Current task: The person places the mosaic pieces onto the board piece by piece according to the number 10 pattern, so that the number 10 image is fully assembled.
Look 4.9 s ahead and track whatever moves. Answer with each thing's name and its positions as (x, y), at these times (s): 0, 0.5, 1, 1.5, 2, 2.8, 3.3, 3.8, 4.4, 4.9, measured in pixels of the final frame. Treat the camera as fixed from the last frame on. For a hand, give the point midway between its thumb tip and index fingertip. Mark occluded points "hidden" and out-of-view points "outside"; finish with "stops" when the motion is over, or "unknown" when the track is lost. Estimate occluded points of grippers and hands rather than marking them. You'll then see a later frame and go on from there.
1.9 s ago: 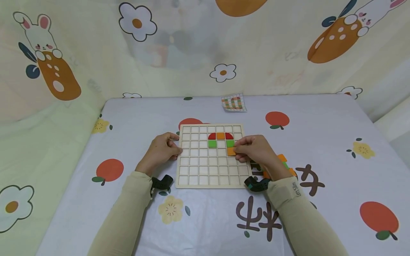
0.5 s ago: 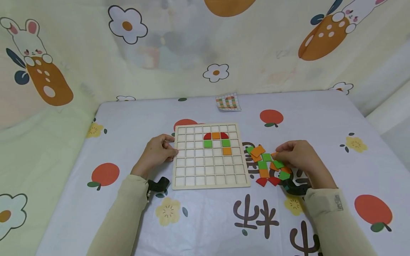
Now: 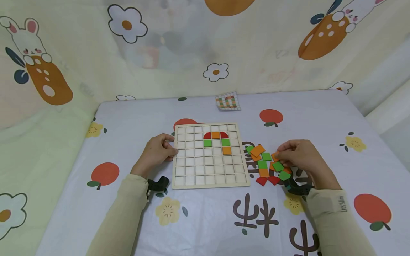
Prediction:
orange square tile: (275, 156) (261, 149) (246, 149) (230, 149) (218, 148) (209, 150) stops
right hand: (279, 152) (267, 145) (253, 145) (238, 144) (226, 143) (217, 147) (217, 147) (216, 148) (236, 143) (273, 155)

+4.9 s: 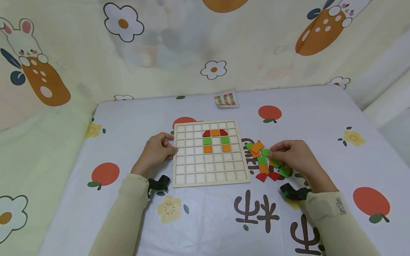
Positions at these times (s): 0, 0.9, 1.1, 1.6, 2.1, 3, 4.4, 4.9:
green square tile: (277, 163) (279, 163) (279, 163) (261, 156) (241, 155) (230, 155) stops
right hand: (272, 151) (279, 160) (280, 161) (267, 152) (248, 150) (237, 150) (278, 161) (288, 175)

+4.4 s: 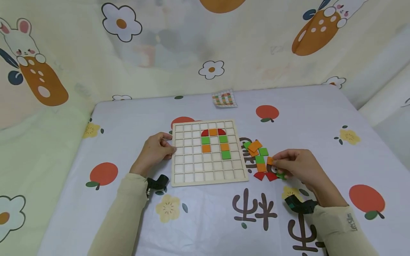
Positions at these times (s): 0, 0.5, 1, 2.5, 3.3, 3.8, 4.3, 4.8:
green square tile: (281, 175) (282, 177) (279, 178) (222, 160) (211, 156) (208, 156) stops
right hand: (275, 159) (286, 173) (281, 176) (230, 154) (219, 151) (216, 152) (219, 149) (227, 146)

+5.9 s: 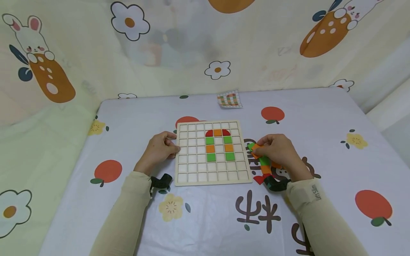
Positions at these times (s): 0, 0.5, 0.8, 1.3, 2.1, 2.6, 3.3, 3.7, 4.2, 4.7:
orange square tile: (258, 148) (257, 148) (258, 147) (257, 149) (238, 155) (228, 159) (222, 164) stops
right hand: (260, 148) (260, 149) (263, 149) (263, 148) (245, 151) (235, 156) (230, 159) stops

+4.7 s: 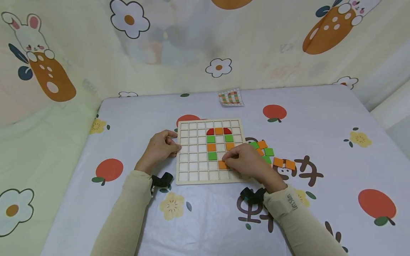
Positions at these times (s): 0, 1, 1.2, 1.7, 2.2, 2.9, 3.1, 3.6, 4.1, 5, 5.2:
red quarter-circle tile: (269, 176) (269, 176) (269, 176) (269, 176) (269, 178) (268, 176) (270, 178) (255, 169) (239, 164) (234, 164) (234, 164)
right hand: (230, 159) (266, 142) (269, 143) (272, 160) (274, 179) (272, 176) (272, 177) (261, 163) (246, 158) (241, 157) (240, 157)

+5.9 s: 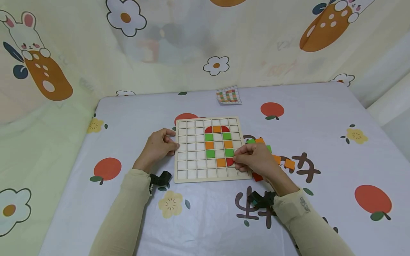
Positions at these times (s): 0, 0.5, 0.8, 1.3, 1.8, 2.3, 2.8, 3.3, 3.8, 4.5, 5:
red quarter-circle tile: (258, 177) (258, 177) (257, 175) (256, 177) (254, 173) (251, 172) (242, 169) (221, 162) (214, 162) stops
right hand: (239, 156) (259, 169) (261, 175) (259, 178) (258, 172) (255, 168) (247, 164) (228, 157) (221, 157) (220, 158) (232, 148)

